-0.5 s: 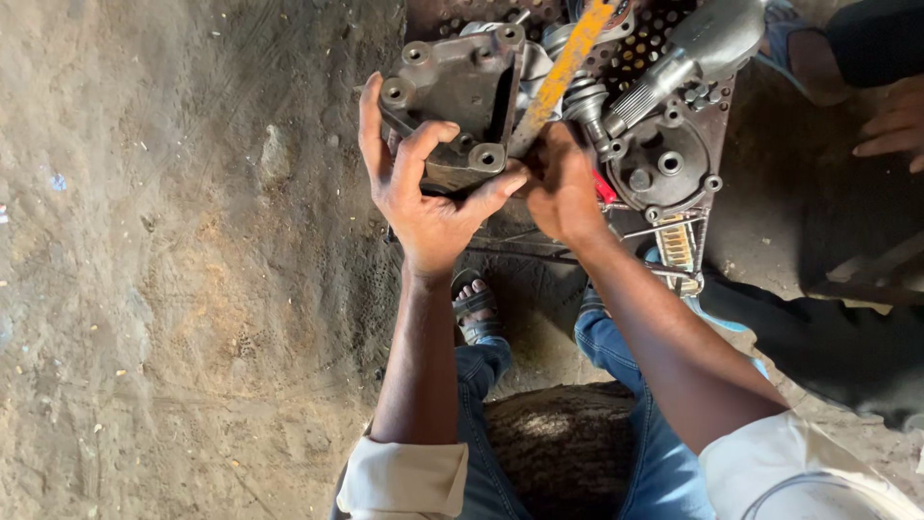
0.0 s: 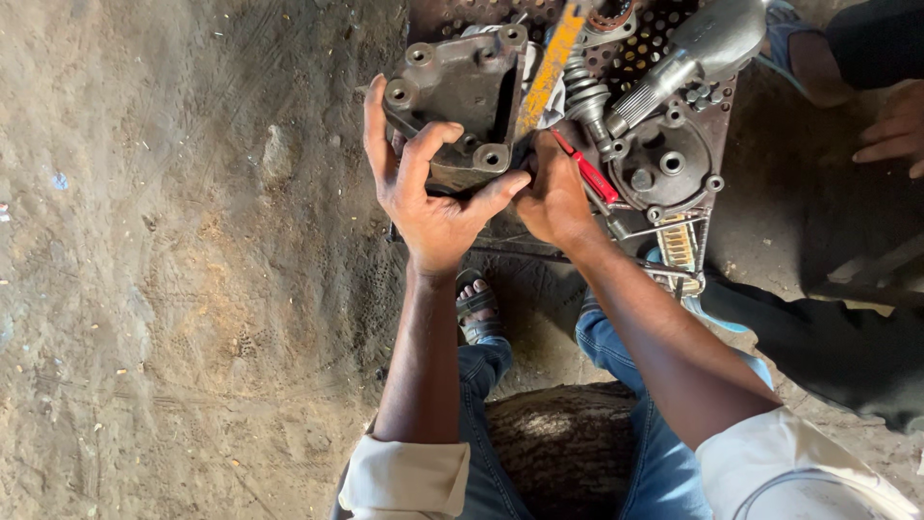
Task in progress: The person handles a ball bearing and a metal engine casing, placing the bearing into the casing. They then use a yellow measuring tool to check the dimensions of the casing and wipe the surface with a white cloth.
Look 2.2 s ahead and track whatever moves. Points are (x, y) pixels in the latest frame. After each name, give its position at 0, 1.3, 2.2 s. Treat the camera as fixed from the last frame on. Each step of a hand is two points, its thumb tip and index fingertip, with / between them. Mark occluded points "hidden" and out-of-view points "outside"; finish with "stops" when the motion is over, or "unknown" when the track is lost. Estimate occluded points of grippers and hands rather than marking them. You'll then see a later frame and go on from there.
metal engine casing: (453, 104) (454, 102) (415, 131)
left hand: (526, 175)/(451, 127) (521, 176)/(449, 128) (454, 167)/(388, 143)
right hand: (517, 180)/(527, 152) (595, 129)/(599, 118) (571, 178)/(578, 160)

